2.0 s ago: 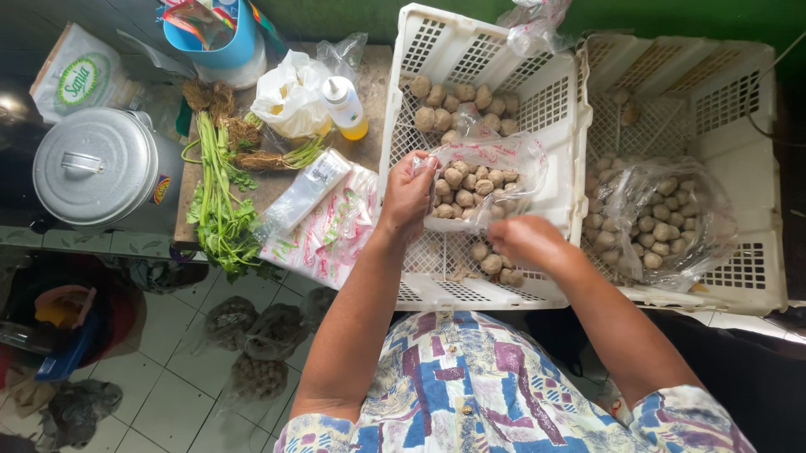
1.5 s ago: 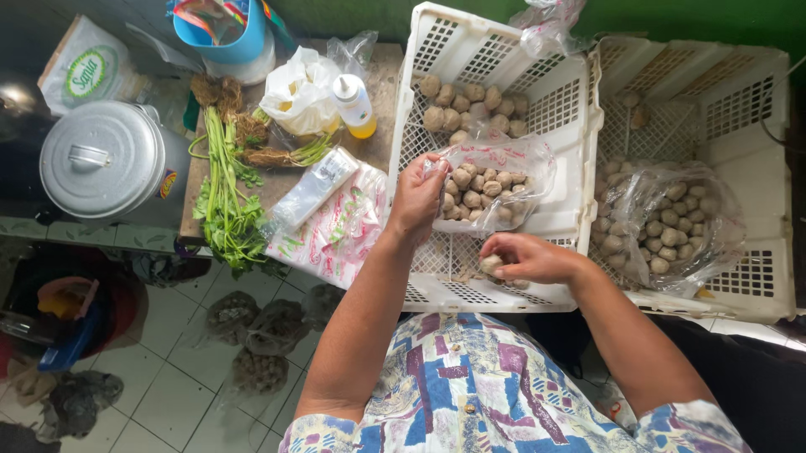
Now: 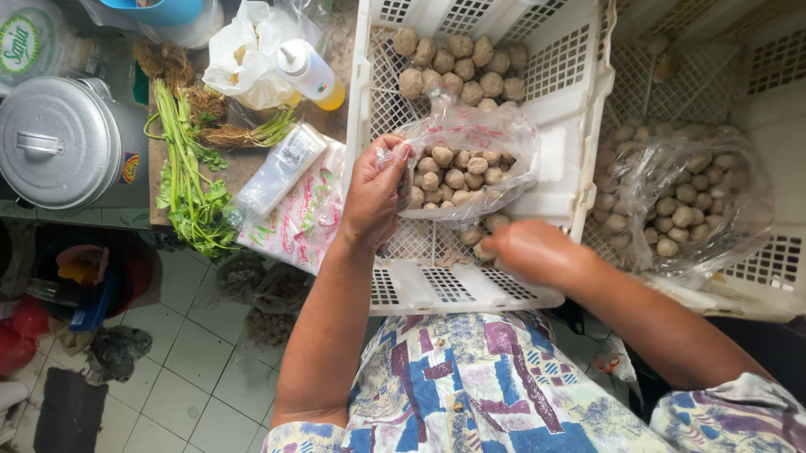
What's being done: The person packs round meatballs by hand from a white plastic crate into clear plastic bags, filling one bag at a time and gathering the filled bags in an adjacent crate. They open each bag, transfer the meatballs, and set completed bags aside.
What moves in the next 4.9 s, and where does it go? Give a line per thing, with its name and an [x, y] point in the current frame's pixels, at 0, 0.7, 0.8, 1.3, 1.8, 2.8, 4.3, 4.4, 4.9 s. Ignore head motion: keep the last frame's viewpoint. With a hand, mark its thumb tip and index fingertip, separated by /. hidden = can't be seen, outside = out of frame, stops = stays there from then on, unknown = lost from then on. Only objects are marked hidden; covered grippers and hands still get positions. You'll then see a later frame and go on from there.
clear plastic bag full of meatballs: [466, 170] [470, 167] [473, 172] [465, 195] [452, 202] [446, 185] [497, 191] [508, 180] [645, 185]
white plastic crate: [472, 138] [472, 138] [472, 138] [472, 138] [472, 138] [472, 138] [472, 138] [472, 138] [449, 126]
left hand: [404, 149]/[407, 155] [409, 139]/[412, 146] [412, 138]/[415, 145] [425, 129]/[427, 138] [427, 127]/[431, 132] [425, 134]/[430, 143] [475, 203]/[480, 185] [476, 216]/[475, 196] [400, 229]/[389, 215]
right hand: [502, 258]/[489, 253] [490, 241]/[474, 221] [499, 194]/[486, 167] [519, 236]/[517, 234] [505, 243]/[503, 224] [505, 237]/[511, 238] [434, 194]/[425, 173] [438, 186]/[430, 189] [575, 115]/[553, 145]

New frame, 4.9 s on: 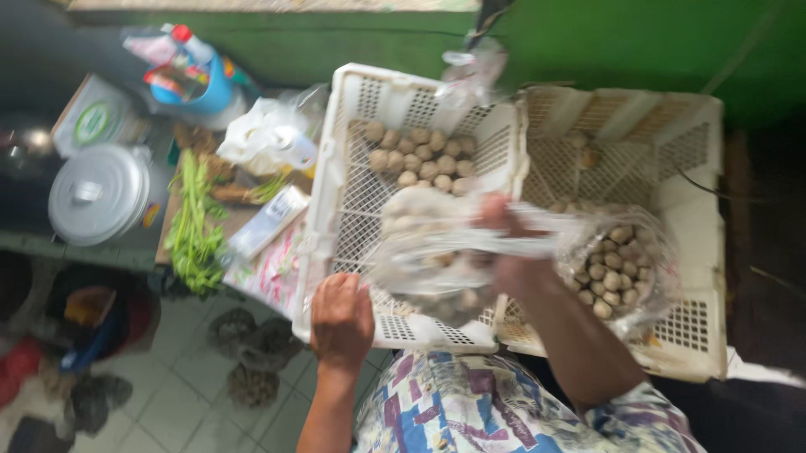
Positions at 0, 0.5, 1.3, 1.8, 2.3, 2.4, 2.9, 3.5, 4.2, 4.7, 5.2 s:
clear plastic bag full of meatballs: [435, 252] [560, 194] [566, 179] [574, 183] stops
clear plastic bag with pink print: [470, 76] [470, 76] [470, 76] [470, 76] [470, 76] [470, 76] [470, 76] [470, 76] [468, 87] [388, 260] [382, 282]
white plastic crate: [416, 208] [406, 213] [411, 213] [421, 212] [448, 208] [448, 208] [448, 208] [448, 208] [410, 217] [409, 207] [409, 207]
left hand: [363, 291]/[355, 278] [370, 291]/[362, 288] [367, 292]/[358, 293] [380, 286]/[372, 295] [321, 325]/[319, 319] [309, 309]/[308, 298] [338, 272]/[343, 259] [301, 306]/[301, 287] [359, 294]/[344, 273] [380, 285]/[378, 261] [376, 300]/[376, 291]
right hand: [503, 207]/[491, 229] [661, 129]/[641, 152] [562, 260]/[573, 236] [595, 214]/[615, 202] [622, 257]/[642, 256] [606, 253]/[627, 251] [391, 301]/[395, 288] [401, 291]/[403, 275] [480, 113]/[471, 113] [450, 266]/[437, 262] [420, 278]/[413, 260]

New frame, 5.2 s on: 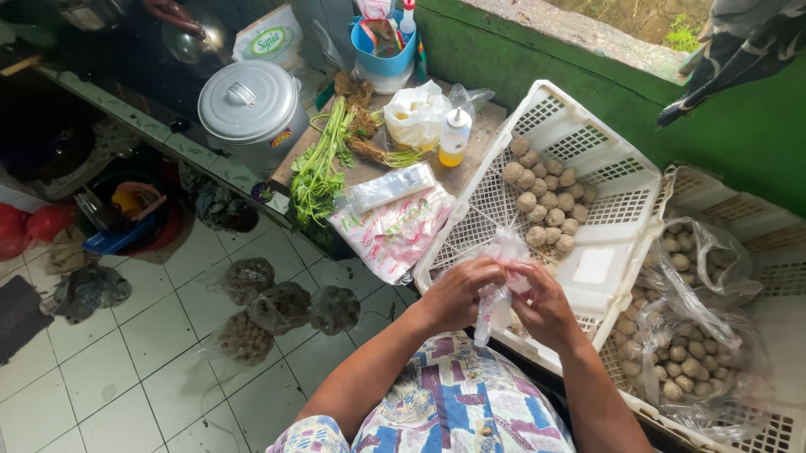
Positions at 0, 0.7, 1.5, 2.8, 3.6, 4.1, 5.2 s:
clear plastic bag with pink print: [500, 277] [538, 269] [507, 275] [512, 271] [496, 273] stops
left hand: [487, 290]/[495, 282] [484, 287]/[473, 283] [489, 278]/[486, 248] [481, 284]/[492, 264] [467, 275]/[468, 260] [470, 273]/[468, 261] [476, 272]/[475, 262]
right hand: [515, 291]/[515, 272] [584, 278]/[588, 269] [484, 299]/[493, 253] [562, 289]/[555, 277] [492, 277]/[486, 266] [532, 318]/[530, 311] [546, 284]/[551, 266]

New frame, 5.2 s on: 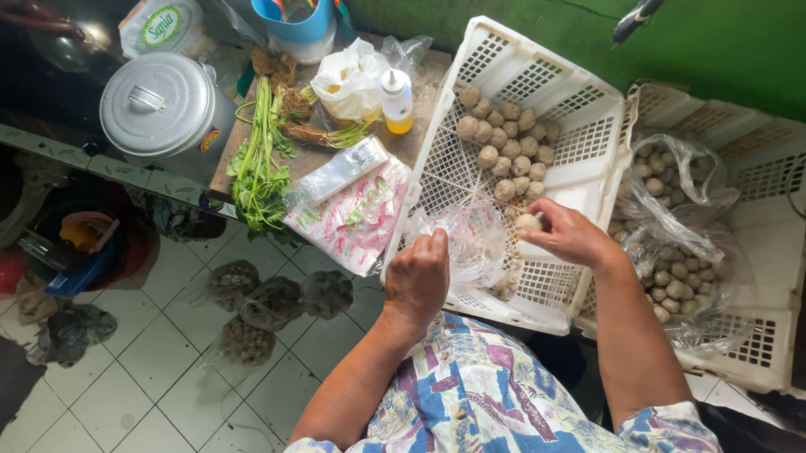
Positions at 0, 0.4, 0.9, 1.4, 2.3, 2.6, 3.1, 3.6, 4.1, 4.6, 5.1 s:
clear plastic bag with pink print: [463, 243] [464, 244] [464, 244] [456, 250] [461, 243] [472, 240] [505, 256] [496, 226] [506, 253] [501, 257] [492, 243]
left hand: [442, 245]/[440, 235] [440, 247]/[438, 233] [440, 248]/[439, 235] [441, 247]/[439, 233] [441, 247]/[440, 238] [442, 247]/[440, 234] [457, 248]/[454, 245] [462, 260]/[458, 234] [461, 257]/[453, 235] [451, 237]/[455, 236] [473, 264]/[468, 244]
right hand: [519, 238]/[522, 216] [499, 281]/[490, 262] [509, 283]/[505, 252] [476, 260]/[491, 221] [477, 233]/[474, 226] [505, 217]/[489, 210] [560, 258]/[562, 245] [499, 257]/[482, 254] [545, 249]/[542, 234] [541, 269]/[540, 250] [486, 250]/[486, 249]

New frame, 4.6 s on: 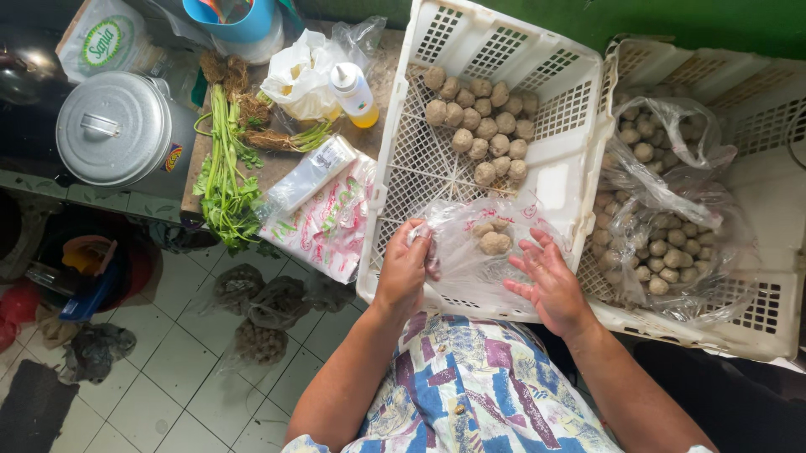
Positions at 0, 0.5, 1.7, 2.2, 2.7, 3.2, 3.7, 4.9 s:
clear plastic bag with pink print: [485, 245] [478, 228] [478, 242] [482, 240] [496, 248] [493, 249] [482, 256] [482, 245]
left hand: [431, 230]/[435, 228] [455, 257]/[449, 236] [440, 266]/[439, 263] [439, 253]/[440, 252] [448, 254]/[452, 242] [462, 262]/[465, 254] [448, 255]/[451, 244] [448, 263]/[437, 262]
right hand: [529, 252]/[529, 231] [476, 233]/[476, 232] [757, 173]/[749, 161] [584, 218]/[591, 217] [516, 303]/[532, 306] [511, 272]/[510, 276] [509, 267]/[490, 243] [473, 156]/[484, 133]

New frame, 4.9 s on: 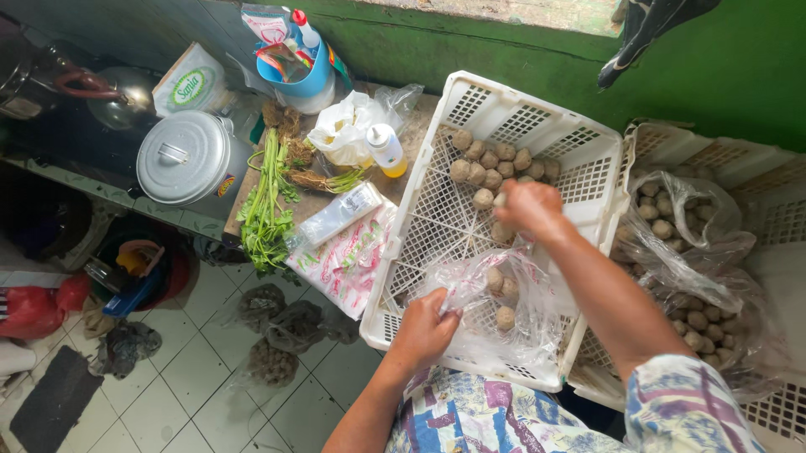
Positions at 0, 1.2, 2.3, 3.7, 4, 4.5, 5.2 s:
left hand: [459, 312]/[449, 310] [453, 308]/[457, 303] [455, 311]/[461, 308] [471, 310]/[477, 304] [469, 310]/[478, 301] [447, 285]/[460, 279] [443, 295]/[451, 298]
right hand: [497, 211]/[510, 191] [508, 216]/[504, 196] [506, 329]/[492, 311] [535, 202]/[537, 189] [514, 221]/[509, 211] [508, 223]/[508, 210] [535, 237]/[526, 228]

